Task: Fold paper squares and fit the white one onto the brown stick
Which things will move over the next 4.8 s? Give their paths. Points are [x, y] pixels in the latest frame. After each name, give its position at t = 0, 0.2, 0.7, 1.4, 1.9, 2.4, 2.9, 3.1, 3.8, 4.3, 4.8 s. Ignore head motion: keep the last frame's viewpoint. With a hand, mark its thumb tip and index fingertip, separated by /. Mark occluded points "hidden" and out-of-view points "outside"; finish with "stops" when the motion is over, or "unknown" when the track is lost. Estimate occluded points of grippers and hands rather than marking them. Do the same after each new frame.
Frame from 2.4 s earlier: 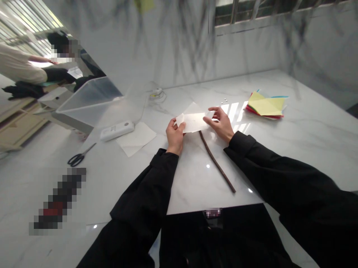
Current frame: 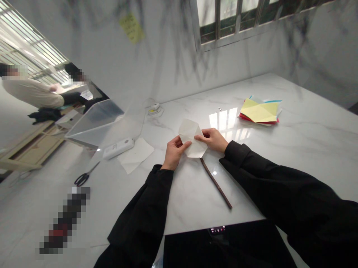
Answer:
white paper square: [192, 138] [192, 138] [194, 140] [193, 131] [189, 132] [189, 133] [182, 132] [181, 132] [192, 136] [192, 133] [188, 139]
left hand: [192, 143]/[189, 136] [192, 143]/[189, 135] [191, 141]/[187, 132] [195, 142]/[188, 134] [190, 139]/[177, 129] [190, 139]/[187, 136] [185, 137]/[184, 136] [184, 137]/[182, 135] [191, 141]/[187, 135] [189, 139]/[185, 134] [187, 140]/[183, 135]
right hand: [194, 137]/[197, 141] [194, 138]/[197, 141] [193, 140]/[195, 142] [191, 137]/[192, 139] [193, 136]/[191, 140] [193, 137]/[191, 139] [189, 143]/[198, 149] [189, 144]/[198, 151] [190, 143]/[192, 144] [191, 138]/[192, 139] [195, 131]/[201, 133]

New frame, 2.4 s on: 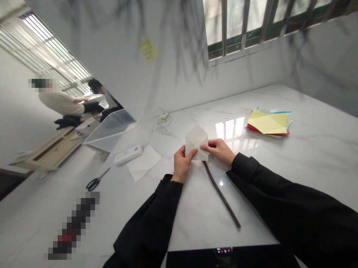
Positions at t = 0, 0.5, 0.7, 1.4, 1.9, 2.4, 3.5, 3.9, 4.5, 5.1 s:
white paper square: [196, 142] [190, 141] [189, 141] [199, 146] [200, 143] [195, 148] [197, 149] stops
right hand: [200, 146]/[198, 149] [196, 152]/[205, 159] [196, 153]/[205, 160] [197, 153]/[199, 154] [198, 147]/[199, 149] [202, 141]/[208, 143] [200, 146]/[202, 151] [199, 146]/[204, 152] [198, 150]/[200, 153] [199, 149]/[199, 150]

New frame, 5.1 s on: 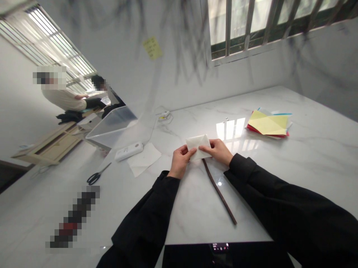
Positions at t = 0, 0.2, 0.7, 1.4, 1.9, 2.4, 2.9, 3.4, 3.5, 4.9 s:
white paper square: [199, 146] [198, 146] [197, 148] [197, 140] [194, 140] [194, 140] [195, 141] [195, 142] [196, 141] [198, 144]
left hand: [197, 148]/[196, 145] [197, 148]/[197, 145] [198, 149]/[197, 146] [198, 141]/[197, 139] [194, 140]/[194, 138] [192, 140]/[193, 138] [193, 140]/[195, 139] [194, 141]/[195, 139] [195, 141]/[196, 139] [198, 143]/[199, 140]
right hand: [199, 147]/[199, 149] [199, 148]/[199, 148] [199, 145]/[199, 149] [202, 143]/[209, 153] [202, 147]/[203, 155] [222, 127]/[225, 124] [226, 122]/[226, 122] [221, 127]/[223, 128] [220, 132]/[224, 133] [214, 139]/[217, 138]

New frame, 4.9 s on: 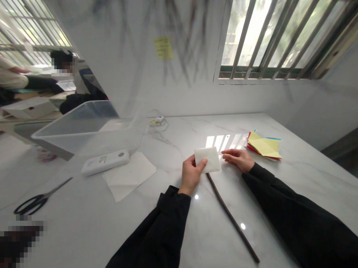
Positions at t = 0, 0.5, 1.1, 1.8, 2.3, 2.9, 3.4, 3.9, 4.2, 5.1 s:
white paper square: [208, 160] [209, 160] [212, 160] [213, 160] [213, 160] [216, 162] [216, 161] [229, 153] [229, 156] [229, 161]
brown stick: [229, 215] [229, 215] [229, 215] [229, 215] [229, 215] [229, 215] [229, 215] [229, 215] [203, 164] [198, 190]
left hand: [209, 159]/[206, 155] [212, 159]/[209, 157] [216, 160]/[212, 159] [217, 161]/[215, 158] [217, 160]/[215, 157] [218, 161]/[216, 159] [219, 161]/[215, 159] [212, 165]/[207, 156] [206, 169]/[206, 156] [218, 169]/[216, 164]
right hand: [223, 155]/[222, 154] [222, 157]/[221, 155] [217, 162]/[216, 163] [216, 163]/[216, 163] [216, 163]/[216, 163] [217, 162]/[219, 154] [216, 162]/[219, 151] [229, 154]/[226, 151] [229, 158]/[227, 156] [227, 159]/[228, 159]

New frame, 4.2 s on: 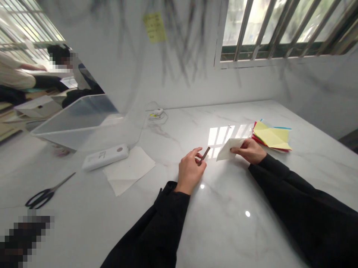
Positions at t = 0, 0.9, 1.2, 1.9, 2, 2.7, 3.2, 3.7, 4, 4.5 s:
white paper square: [230, 149] [230, 155] [226, 152] [228, 144] [225, 137] [216, 130] [217, 132] stops
brown stick: [202, 158] [198, 183] [197, 190] [200, 190] [199, 185] [199, 178] stops
small metal thumbtack: hidden hidden [228, 153] [228, 144] [226, 138] [216, 131] [218, 132] stops
left hand: [206, 162]/[206, 149] [217, 163]/[216, 157] [219, 164]/[218, 157] [216, 167]/[213, 163] [212, 162]/[208, 158] [205, 155]/[200, 151] stops
right hand: [230, 151]/[228, 148] [228, 152]/[228, 152] [228, 155]/[223, 145] [231, 144]/[226, 134] [233, 137]/[231, 130] [227, 151]/[224, 153] [235, 175]/[224, 172] [228, 149]/[224, 148] [229, 146]/[224, 141] [231, 169]/[226, 173]

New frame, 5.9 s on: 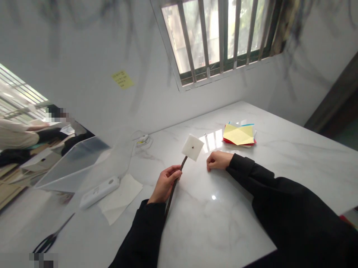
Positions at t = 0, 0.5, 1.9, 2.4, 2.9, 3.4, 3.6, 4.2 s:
white paper square: [193, 147] [193, 147] [185, 143] [172, 145] [182, 166] [177, 169] [178, 169] [183, 168]
brown stick: [171, 196] [171, 195] [172, 192] [196, 193] [205, 235] [197, 235] [196, 232] [199, 231]
small metal thumbtack: [193, 147] [193, 147] [185, 143] [172, 145] [182, 166] [177, 168] [178, 169] [183, 168]
left hand: [183, 172]/[182, 168] [183, 172]/[182, 168] [179, 168]/[179, 165] [186, 173]/[186, 169] [178, 168]/[181, 165] [175, 168]/[178, 167] [177, 168]/[180, 166] [182, 168]/[184, 166]
right hand: [210, 167]/[208, 171] [207, 162]/[202, 152] [200, 181]/[199, 183] [188, 190]/[190, 193] [192, 228]/[202, 233] [185, 183]/[189, 183] [181, 169]/[182, 166] [183, 171]/[183, 167]

